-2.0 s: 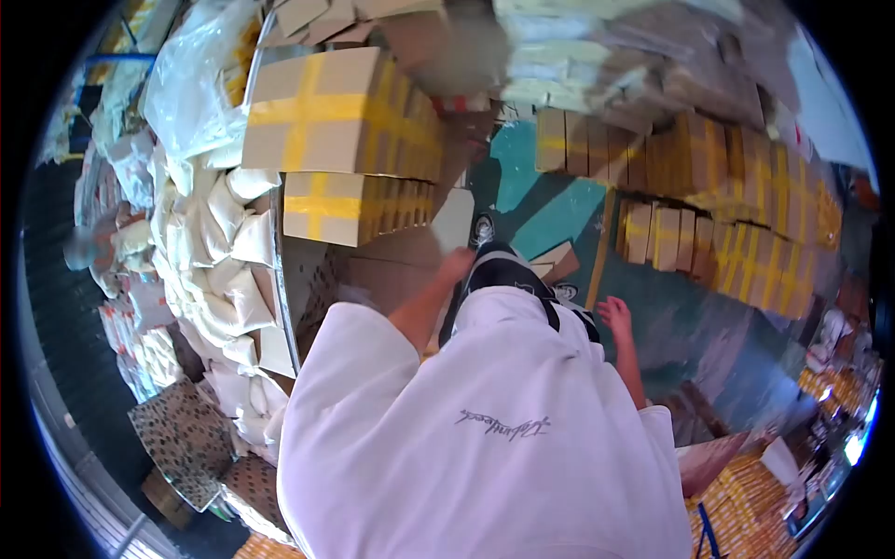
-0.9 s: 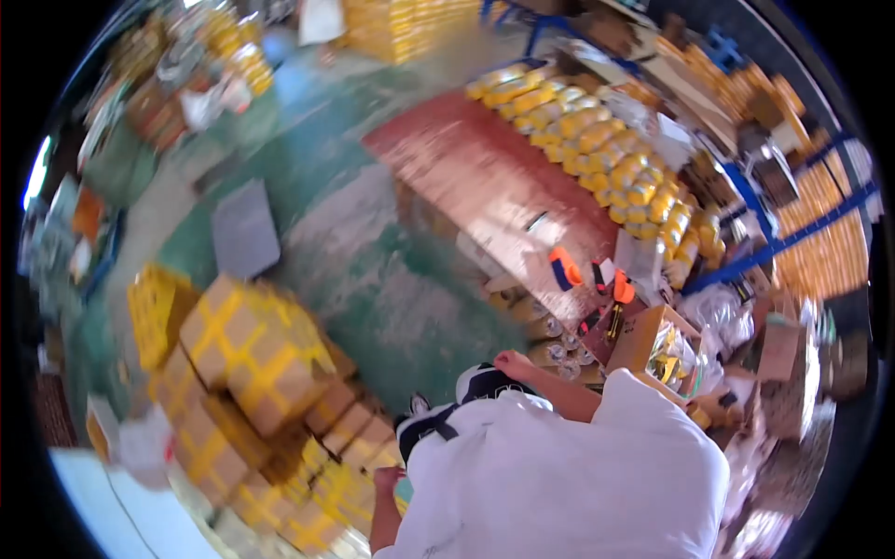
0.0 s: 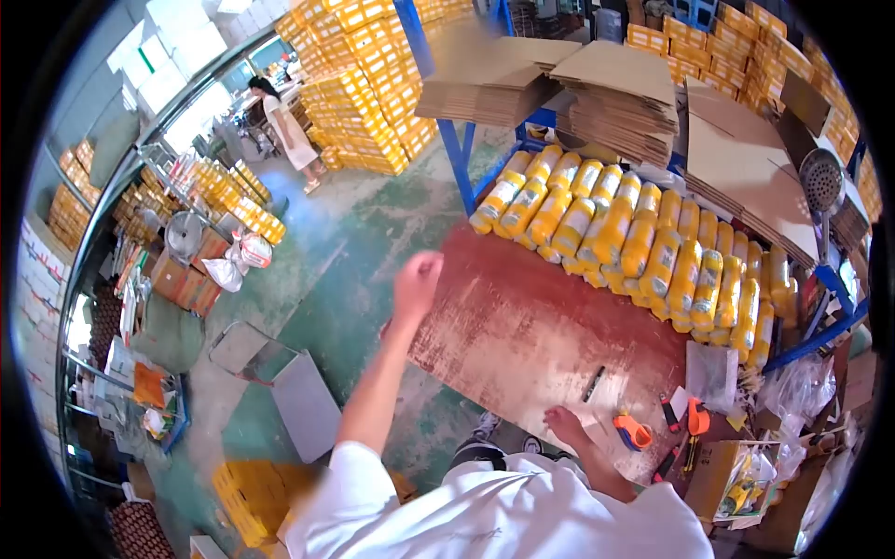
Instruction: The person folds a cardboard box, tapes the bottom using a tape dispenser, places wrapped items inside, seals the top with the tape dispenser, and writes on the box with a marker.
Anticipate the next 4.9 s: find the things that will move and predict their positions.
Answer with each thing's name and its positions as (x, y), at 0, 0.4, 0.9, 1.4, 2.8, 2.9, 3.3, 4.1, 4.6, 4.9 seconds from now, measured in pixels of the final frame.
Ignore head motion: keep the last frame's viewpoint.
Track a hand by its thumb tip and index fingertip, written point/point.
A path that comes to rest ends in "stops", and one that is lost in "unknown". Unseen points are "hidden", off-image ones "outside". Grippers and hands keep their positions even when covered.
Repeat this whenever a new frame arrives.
brown cardboard box: (496, 59) (501, 56) (455, 79) (403, 282) (519, 321) (519, 319) (517, 320) (540, 368) (546, 375) (549, 374)
left hand: (439, 263)/(438, 258) (501, 77)/(488, 77) (420, 129)/(433, 103) (337, 337)/(333, 327) (479, 348)/(483, 332) (476, 346)/(478, 320) (459, 330)/(454, 286) (501, 370)/(505, 363) (518, 381)/(513, 360) (530, 372)/(529, 335)
right hand: (548, 416)/(546, 413) (570, 443)/(571, 442) (559, 410)/(558, 404) (505, 327)/(501, 319) (516, 323)/(535, 326) (511, 326)/(528, 330) (562, 334)/(568, 342) (576, 364)/(577, 347) (571, 399)/(574, 383) (555, 410)/(563, 382)

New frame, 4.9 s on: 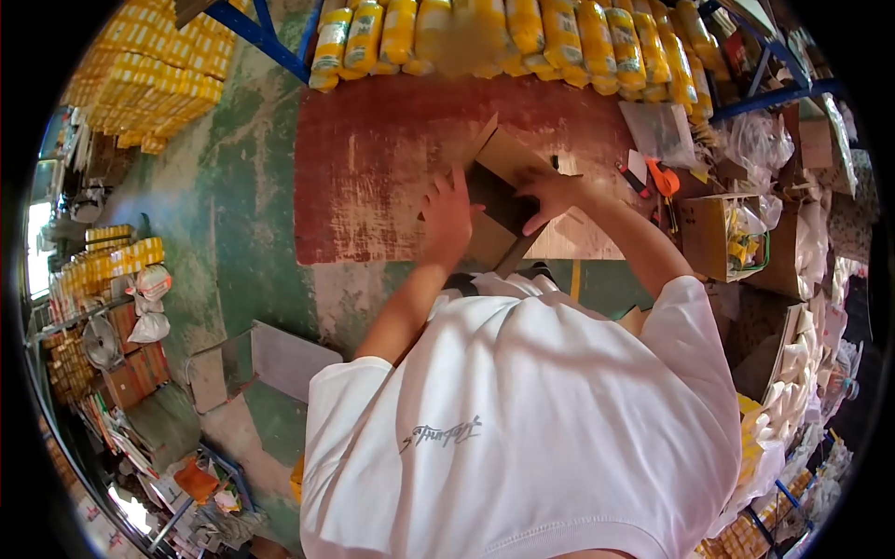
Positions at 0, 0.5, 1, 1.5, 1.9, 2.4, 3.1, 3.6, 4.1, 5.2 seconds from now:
brown cardboard box: (503, 198) (503, 200) (488, 192) (483, 197) (470, 202) (474, 198) (475, 198) (478, 198) (489, 194) (501, 201)
orange and blue tape dispenser: (608, 211) (608, 211) (608, 211) (608, 211) (608, 211) (608, 211) (608, 211) (608, 211) (608, 211) (551, 199)
left hand: (478, 205)/(453, 165) (463, 216)/(466, 171) (457, 218)/(455, 193) (456, 216)/(462, 195) (451, 215)/(454, 195) (449, 212)/(414, 189) (441, 204)/(418, 183) (444, 203)/(420, 182) (452, 206)/(424, 184) (474, 197)/(477, 194)
right hand: (530, 233)/(519, 196) (534, 233)/(508, 186) (496, 208)/(518, 149) (493, 208)/(537, 154) (501, 200)/(533, 178) (499, 199)/(540, 166) (507, 192)/(535, 166) (510, 194)/(538, 170) (508, 202)/(535, 171) (552, 215)/(557, 205)

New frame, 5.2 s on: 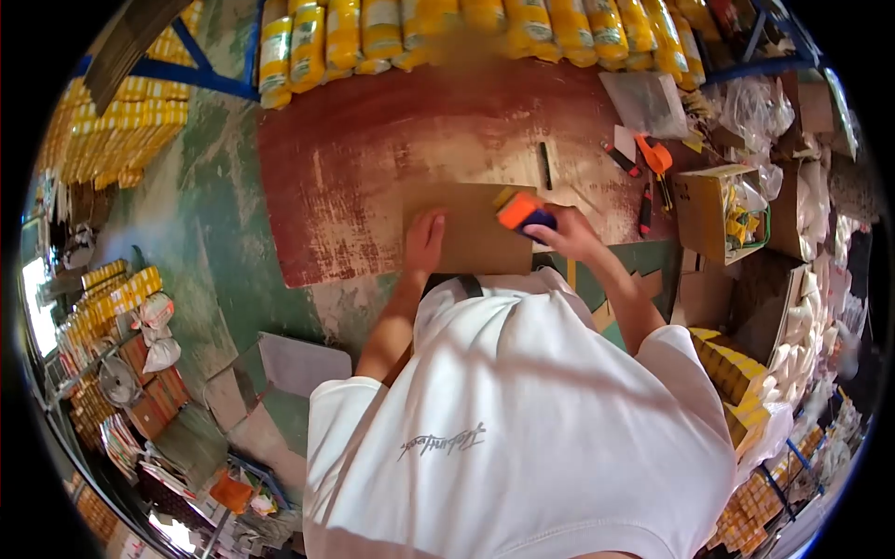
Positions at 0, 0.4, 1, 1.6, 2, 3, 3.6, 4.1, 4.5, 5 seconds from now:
brown cardboard box: (468, 228) (448, 239) (448, 239) (448, 239) (448, 239) (474, 229) (485, 226) (508, 225) (486, 221) (486, 224)
orange and blue tape dispenser: (526, 214) (448, 231) (489, 228) (486, 227) (486, 225) (551, 227) (557, 232) (598, 233) (567, 220) (575, 211)
left hand: (443, 217)/(446, 212) (415, 211)/(432, 209) (416, 209)/(418, 212) (385, 221)/(385, 228) (405, 226)/(402, 229) (466, 260)/(433, 204) (523, 272)/(519, 213) (535, 276)/(547, 222) (532, 269)/(540, 250) (415, 218)/(418, 223)
right hand: (527, 232)/(534, 215) (444, 240)/(471, 236) (485, 237)/(495, 220) (482, 236)/(502, 225) (482, 234)/(508, 223) (546, 236)/(575, 237) (555, 240)/(577, 244) (559, 232)/(575, 228) (564, 230)/(573, 227) (540, 216)/(537, 216)

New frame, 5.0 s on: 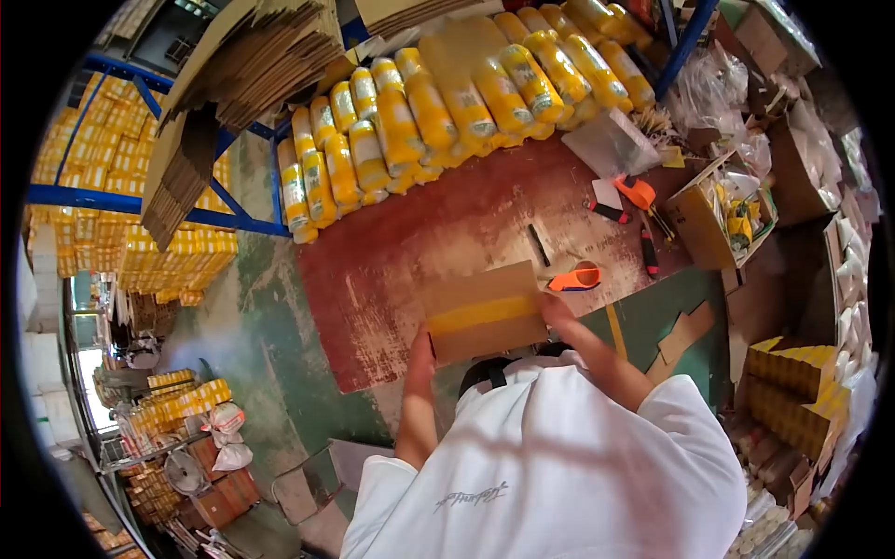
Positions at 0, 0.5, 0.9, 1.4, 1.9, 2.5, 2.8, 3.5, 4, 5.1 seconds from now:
brown cardboard box: (484, 313) (475, 319) (471, 295) (473, 295) (465, 295) (466, 291) (470, 292) stops
yellow wrapped roll: (399, 129) (399, 129) (399, 129) (389, 124) (411, 174) (478, 301) (471, 313) (462, 284) stops
yellow wrapped roll: (432, 113) (432, 113) (432, 113) (432, 113) (432, 113) (432, 113) (432, 113) (415, 111) (419, 131) (471, 316)
left hand: (425, 321)/(433, 324) (414, 332)/(429, 325) (411, 306)/(430, 302) (434, 312)/(428, 307) (420, 301)/(419, 296) (416, 301)/(417, 298) (417, 301)/(418, 299) (427, 305)/(427, 303) (423, 304)/(425, 306) (414, 304)/(427, 308)
right hand: (534, 293)/(536, 294) (526, 269)/(518, 276) (502, 203)/(507, 203) (378, 141)/(401, 109) (408, 161)/(408, 174) (481, 315)/(470, 284) (482, 325)/(464, 298) (407, 148)/(428, 118) (412, 132)/(423, 136) (486, 321)/(488, 294)

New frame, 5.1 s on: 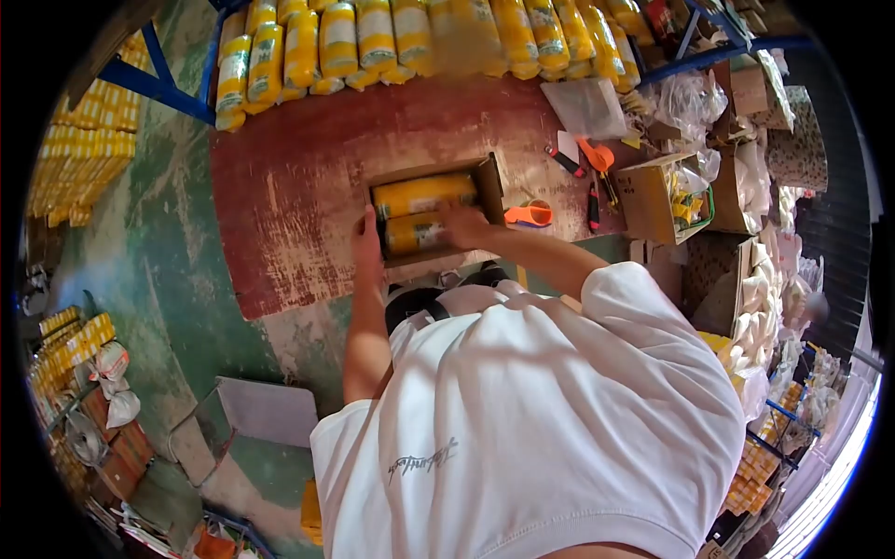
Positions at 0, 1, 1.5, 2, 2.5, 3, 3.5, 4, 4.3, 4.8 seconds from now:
left hand: (368, 208)/(375, 217) (418, 249)/(406, 221) (410, 230)/(373, 207) (389, 206)/(370, 212) (410, 198)/(397, 173) (416, 189)/(401, 170) (415, 188)/(401, 171) (428, 206)/(406, 187) (436, 219)/(411, 197) (433, 221)/(411, 199)
right hand: (439, 240)/(444, 212) (468, 246)/(469, 222) (435, 197)/(439, 152) (444, 248)/(440, 191) (453, 241)/(436, 190) (449, 234)/(439, 197) (425, 197)/(431, 184) (423, 185)/(425, 170) (432, 178)/(432, 165) (519, 226)/(531, 216)

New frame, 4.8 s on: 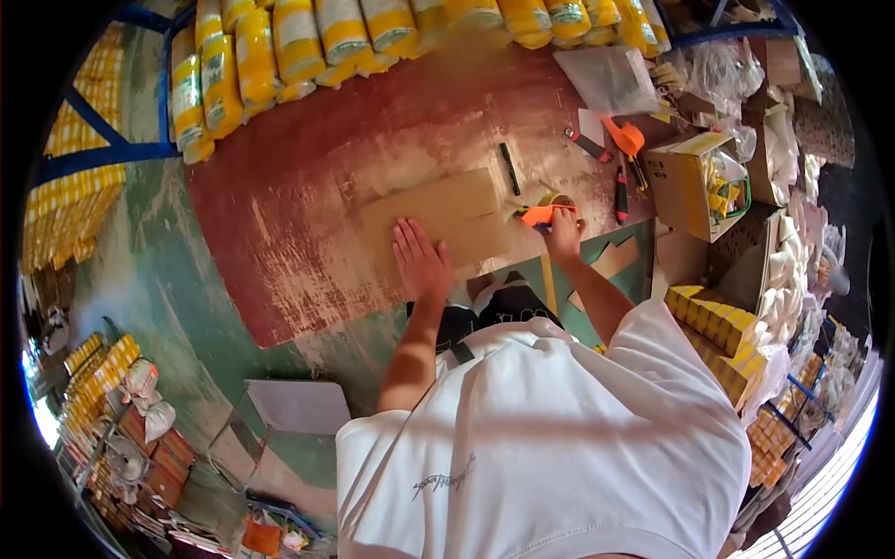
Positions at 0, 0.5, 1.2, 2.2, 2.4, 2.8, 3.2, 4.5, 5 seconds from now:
orange and blue tape dispenser: (548, 214) (475, 241) (452, 242) (451, 234) (447, 235) (433, 234) (429, 233) (453, 233) (454, 227)
left hand: (440, 242)/(411, 221) (440, 241)/(411, 220) (434, 249)/(409, 224) (408, 236)/(416, 240) (394, 242)/(397, 244) (383, 244)/(385, 247) (388, 236)/(387, 241) (381, 239)/(379, 241) (359, 245)/(361, 246)
right hand: (539, 227)/(552, 215) (485, 258)/(491, 229) (455, 253)/(451, 234) (453, 247)/(455, 235) (449, 247)/(452, 236) (432, 246)/(445, 235) (424, 252)/(443, 234) (453, 242)/(464, 228) (455, 237)/(473, 220)

